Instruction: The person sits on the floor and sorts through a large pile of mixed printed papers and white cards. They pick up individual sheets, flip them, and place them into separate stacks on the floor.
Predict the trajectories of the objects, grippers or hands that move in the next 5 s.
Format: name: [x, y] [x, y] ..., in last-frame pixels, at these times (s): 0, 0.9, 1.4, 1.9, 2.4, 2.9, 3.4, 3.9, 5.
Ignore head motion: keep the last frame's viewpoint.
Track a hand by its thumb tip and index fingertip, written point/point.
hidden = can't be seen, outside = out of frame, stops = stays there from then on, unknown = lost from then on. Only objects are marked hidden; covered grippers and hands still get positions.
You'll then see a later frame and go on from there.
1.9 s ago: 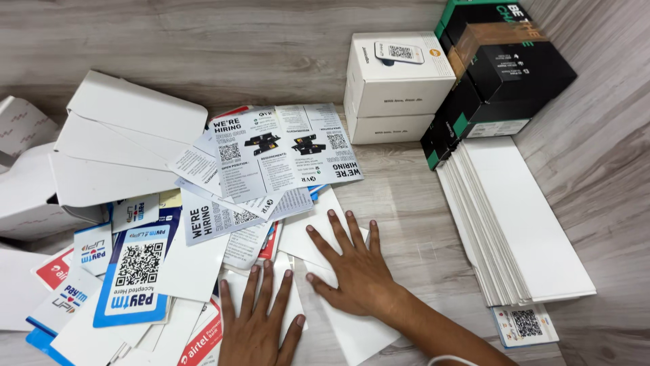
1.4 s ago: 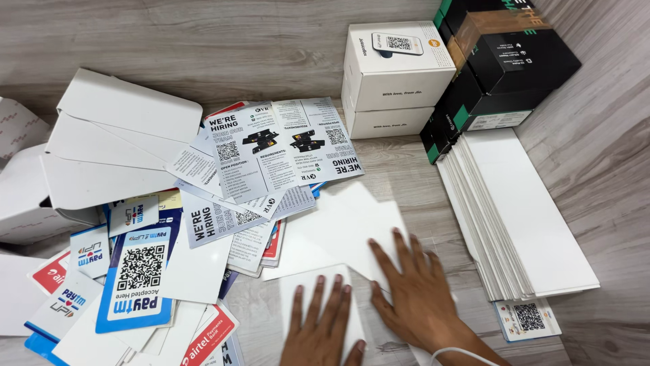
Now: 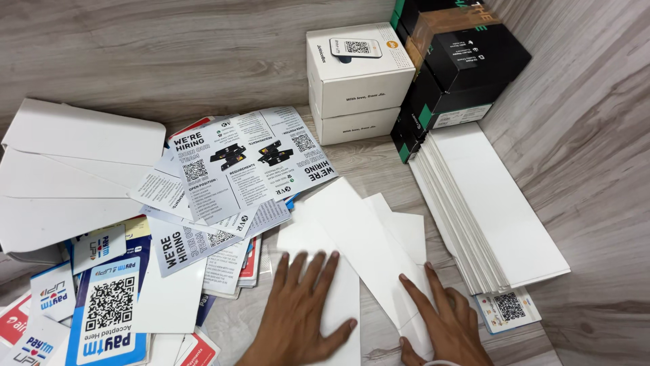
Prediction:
bunch of long white cards: [361, 259] [342, 266] [352, 264] [353, 266] [351, 276] [352, 269] [328, 254] [318, 260] [372, 252]
left hand: [353, 318]/[329, 252] outside/[333, 284] [363, 362]/[332, 269] [362, 360]/[358, 298] [338, 308]/[291, 256] outside/[373, 308] [350, 353]/[344, 284] [341, 326]/[289, 264] [353, 358]/[348, 324]
right hand: [405, 345]/[404, 282] [388, 297]/[416, 257] [360, 326]/[376, 310] [398, 346]/[409, 283] [400, 313]/[425, 281] [400, 358]/[414, 281] [388, 291]/[407, 244] [374, 276]/[392, 273] [365, 343]/[383, 259]

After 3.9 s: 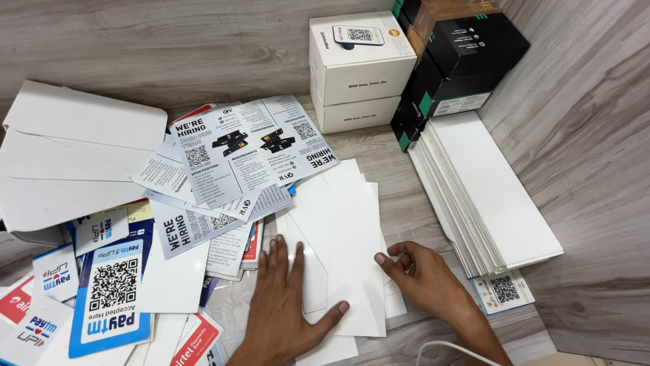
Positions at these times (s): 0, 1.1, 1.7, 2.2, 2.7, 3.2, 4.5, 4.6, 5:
long white card: [355, 259] [342, 254] [349, 267] [334, 275] [498, 183] [486, 184] stops
bunch of long white cards: [320, 244] [373, 235] [379, 228] [378, 227] [368, 247] [364, 246] [352, 234] [352, 235] [347, 235]
left hand: [344, 305]/[292, 247] [356, 335]/[350, 303] [301, 273]/[258, 235] [307, 278]/[273, 241] [350, 307]/[342, 266] [356, 318]/[353, 282] [359, 315]/[347, 268] [353, 305]/[340, 262] [334, 304]/[340, 263]
right hand: [375, 258]/[391, 257] [367, 321]/[383, 242] [385, 335]/[402, 249] [350, 327]/[365, 236] [472, 216]/[495, 185] [476, 241]/[491, 216] [383, 285]/[393, 239] [384, 286]/[397, 238] [382, 298]/[386, 263]

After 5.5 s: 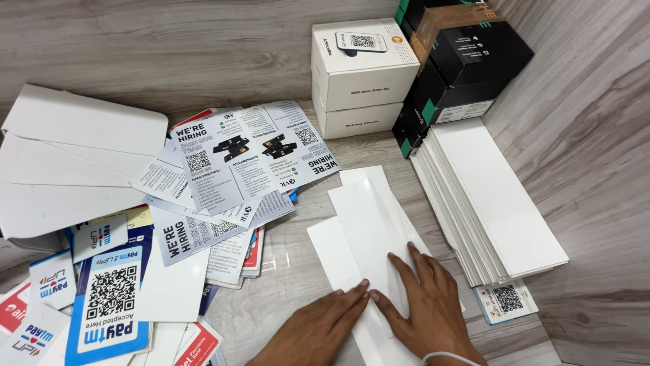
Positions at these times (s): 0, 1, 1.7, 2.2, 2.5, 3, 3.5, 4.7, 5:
bunch of long white cards: [374, 259] [370, 263] [326, 294] [361, 300] [357, 299] [360, 309] [350, 292] [352, 207] [366, 205]
left hand: [350, 335]/[366, 293] [342, 336]/[344, 311] [347, 307]/[312, 247] [340, 294]/[304, 246] [338, 293]/[299, 243] [329, 291]/[318, 259] [305, 283]/[271, 262] [328, 260]/[307, 219] [335, 247]/[333, 215]
right hand: [375, 293]/[393, 251] [407, 320]/[403, 238] [400, 296]/[398, 250] [419, 346]/[422, 281] [407, 341]/[411, 278] [383, 350]/[403, 281] [392, 360]/[404, 289] [342, 245]/[359, 199] [349, 231]/[358, 203]

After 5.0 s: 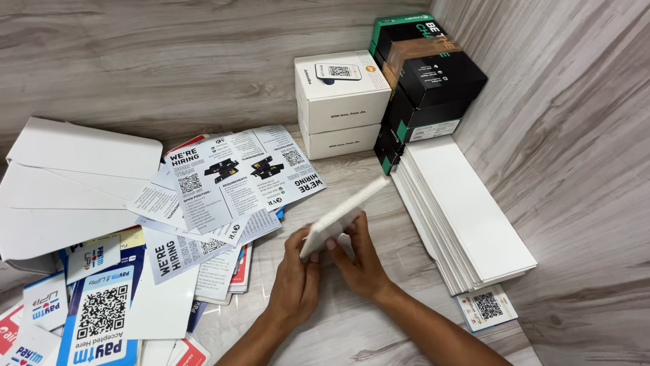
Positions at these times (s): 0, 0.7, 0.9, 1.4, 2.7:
bunch of long white cards: [342, 216] [287, 200] [290, 203] [296, 205] [458, 198]
left hand: [314, 255]/[310, 225] [302, 242]/[306, 231] [305, 242]/[302, 229] [315, 250]/[297, 216] [311, 249]/[306, 233]
right hand: [328, 241]/[335, 214] [303, 264]/[331, 204] [310, 257]/[336, 200] [321, 250]/[341, 202] [456, 242]/[483, 218]

